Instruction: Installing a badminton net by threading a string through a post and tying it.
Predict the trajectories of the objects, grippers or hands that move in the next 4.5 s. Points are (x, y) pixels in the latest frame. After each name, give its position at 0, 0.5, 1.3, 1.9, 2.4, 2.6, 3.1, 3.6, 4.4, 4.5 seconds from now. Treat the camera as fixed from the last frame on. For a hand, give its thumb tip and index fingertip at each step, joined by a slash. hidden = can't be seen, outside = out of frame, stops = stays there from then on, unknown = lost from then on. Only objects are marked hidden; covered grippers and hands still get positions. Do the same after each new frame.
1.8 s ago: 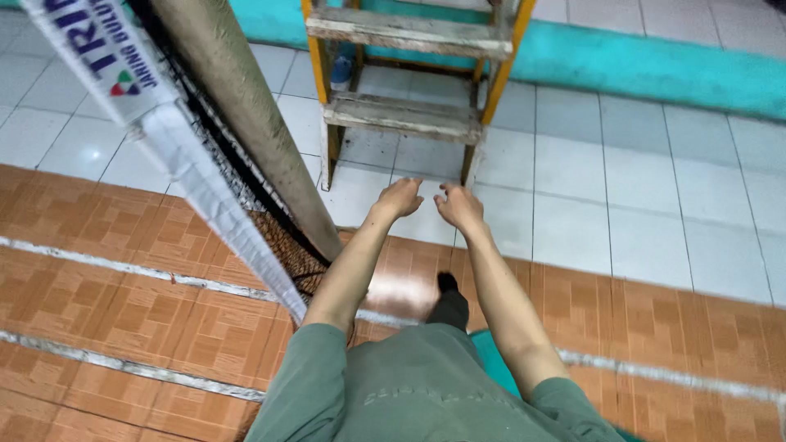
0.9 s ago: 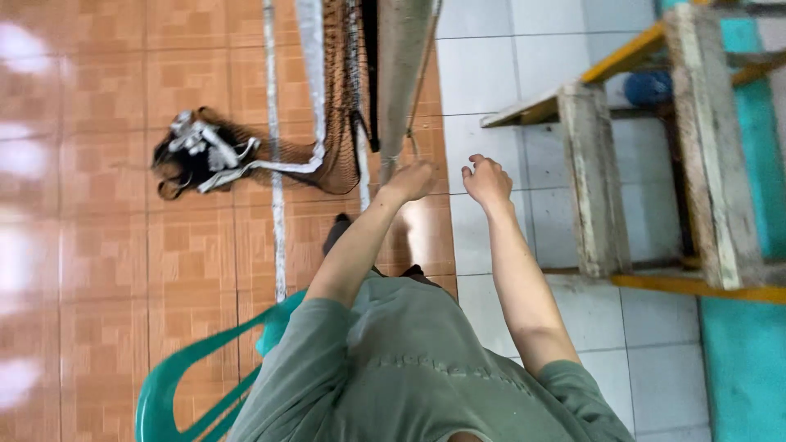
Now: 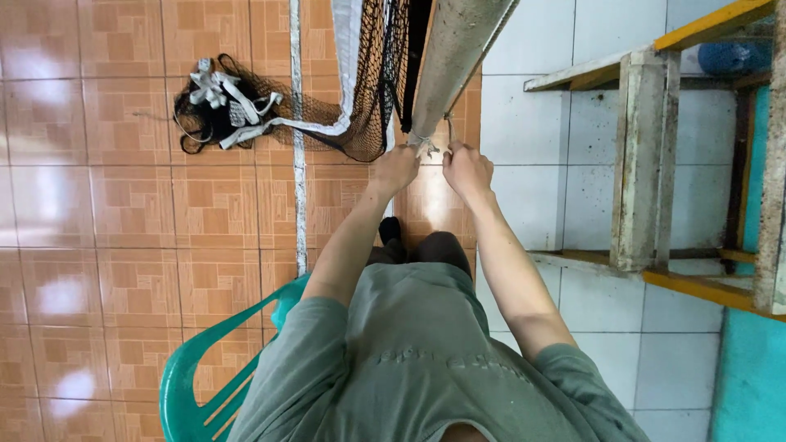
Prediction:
thin white string: (424, 147) (430, 144) (440, 161) (432, 144) (428, 152) (429, 160) (430, 166) (441, 165) stops
left hand: (417, 161)/(415, 158) (434, 158)/(428, 152) (437, 159)/(436, 159) (438, 150)/(436, 147) (426, 158)/(427, 156) (426, 162)/(429, 161) (428, 170)/(431, 169) (445, 176)/(440, 167) (447, 178)/(443, 167) (449, 181)/(447, 169)
right hand: (446, 156)/(449, 152) (452, 154)/(452, 149) (446, 169)/(449, 164) (433, 156)/(435, 156) (446, 169)/(447, 168) (432, 171)/(437, 163) (433, 179)/(434, 176) (441, 183)/(441, 178) (447, 171)/(450, 166) (447, 173)/(449, 168)

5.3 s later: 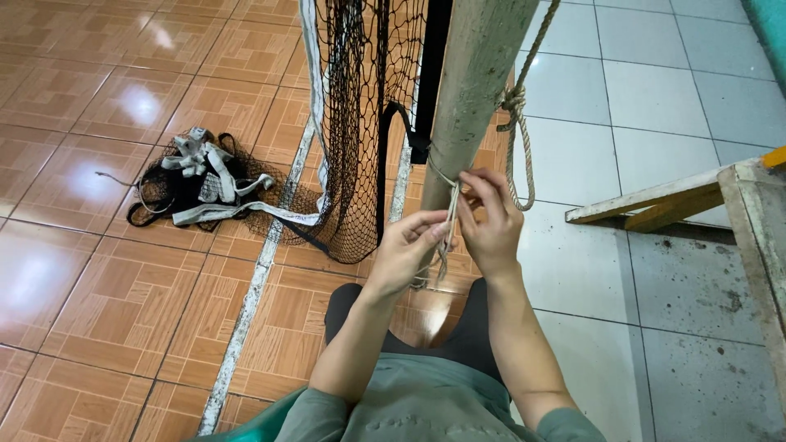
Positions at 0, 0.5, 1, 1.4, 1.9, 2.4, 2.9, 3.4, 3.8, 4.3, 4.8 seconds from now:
thin white string: (451, 211) (454, 197) (433, 192) (427, 205) (432, 205) (418, 214) (450, 184) hidden hidden hidden hidden
left hand: (448, 229)/(453, 211) (440, 211)/(437, 189) (433, 196)/(420, 164) (424, 193)/(430, 174) (433, 197)/(434, 178) (408, 185)/(416, 168) (454, 187)/(462, 175) (464, 167)/(479, 146) (486, 138)/(501, 111) (516, 133)/(523, 130) (506, 183)/(514, 180)
right hand: (462, 190)/(464, 172) (467, 184)/(465, 179) (435, 204)/(442, 194) (429, 225)/(427, 219) (433, 228)/(433, 225) (436, 232)/(428, 226) (464, 180)/(458, 174) (506, 126)/(487, 120) (503, 131)/(487, 149) (498, 164)/(482, 192) (536, 129)/(498, 111)

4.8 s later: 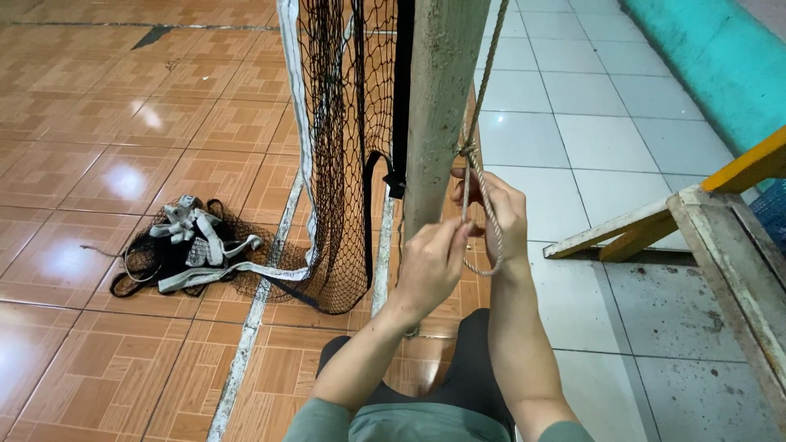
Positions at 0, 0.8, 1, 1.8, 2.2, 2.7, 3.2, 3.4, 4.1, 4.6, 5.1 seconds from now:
left hand: (468, 231)/(475, 229) (445, 200)/(449, 186) (458, 185)/(461, 189) (466, 197)/(464, 175) (461, 209)/(463, 179) (459, 203)/(466, 181) (446, 201)/(456, 179) (451, 181)/(454, 165) (467, 177)/(468, 154) (473, 200)/(483, 187) (493, 194)/(479, 184)
right hand: (484, 184)/(453, 173) (455, 176)/(450, 186) (462, 182)/(458, 194) (458, 213)/(455, 208) (471, 187)/(484, 167) (469, 173)/(472, 163) (465, 151)/(478, 142) (461, 163)/(471, 172) (483, 195)/(486, 187) (482, 170)/(487, 160) (469, 221)/(474, 209)

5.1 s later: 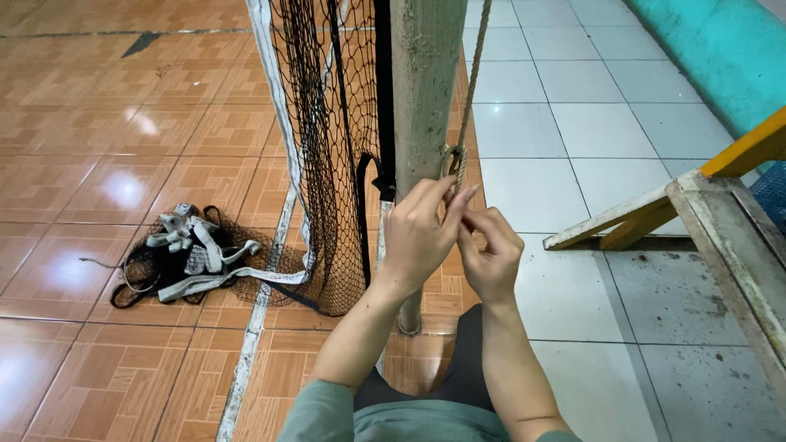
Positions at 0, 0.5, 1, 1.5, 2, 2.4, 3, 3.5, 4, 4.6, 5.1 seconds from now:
beige twisted rope: (458, 166) (460, 169) (461, 177) (453, 171) (462, 168) (458, 164) (462, 180) (457, 174) (466, 180) (448, 170) (449, 159)
left hand: (473, 192)/(459, 182) (458, 216)/(462, 220) (435, 231)/(445, 214) (453, 215)/(453, 217) (444, 224)/(449, 219) (464, 194)/(451, 181) (451, 206)/(449, 207) (446, 202)/(444, 177) (451, 213)/(447, 188) (448, 197)/(441, 177) (437, 184)/(441, 169)
right hand: (451, 220)/(455, 208) (481, 189)/(461, 185) (461, 206)/(450, 220) (476, 217)/(450, 221) (459, 195)/(453, 200) (445, 226)/(438, 229) (485, 200)/(476, 191) (462, 188)/(465, 175) (458, 202)/(458, 193) (462, 201)/(450, 187) (473, 163)/(451, 152)

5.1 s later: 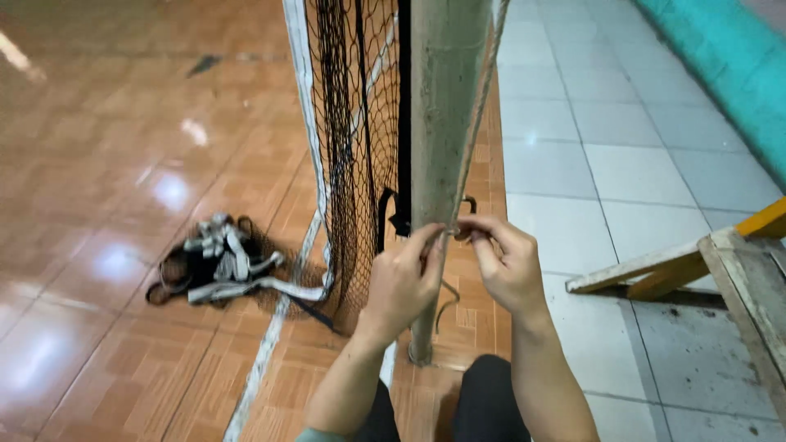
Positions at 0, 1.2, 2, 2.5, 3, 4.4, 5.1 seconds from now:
beige twisted rope: (454, 223) (464, 205) (478, 114) (481, 124) (488, 130) outside hidden
left hand: (441, 245)/(447, 231) (462, 264)/(455, 233) (457, 185)/(471, 188) (466, 185)/(475, 189) (475, 187)/(481, 191) (446, 52)/(456, 17) unknown
right hand: (476, 231)/(455, 219) (473, 229)/(453, 209) (460, 143)/(467, 166) (472, 147)/(478, 169) (477, 146)/(484, 166) (487, 55)/(481, 40) unknown

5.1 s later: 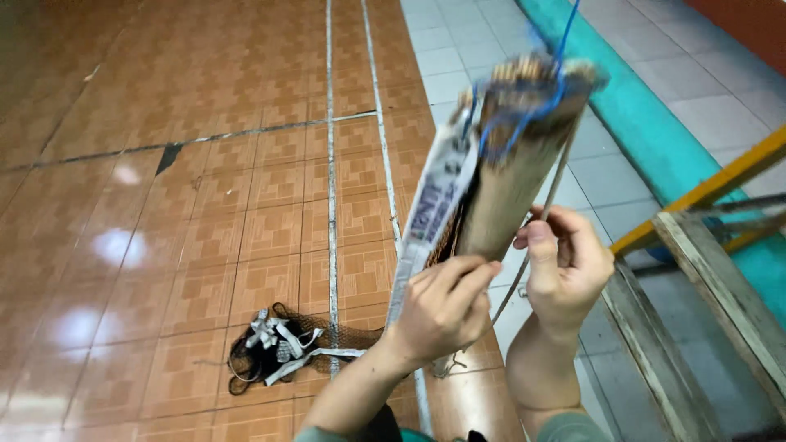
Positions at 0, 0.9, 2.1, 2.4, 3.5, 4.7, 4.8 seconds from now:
beige twisted rope: (544, 215) outside hidden hidden hidden hidden hidden
blue string: (534, 108) (534, 108) (606, 180) (577, 177) (615, 175) (585, 170) (591, 172)
left hand: (480, 280)/(499, 266) outside (756, 17)/(721, 39) (690, 102)/(680, 98) outside (652, 80)/(668, 83) (694, 61)/(713, 41)
right hand: (535, 222)/(534, 210) outside (694, 176)/(689, 159) (715, 184)/(690, 162) outside (689, 81)/(672, 100) (696, 88)/(681, 105)

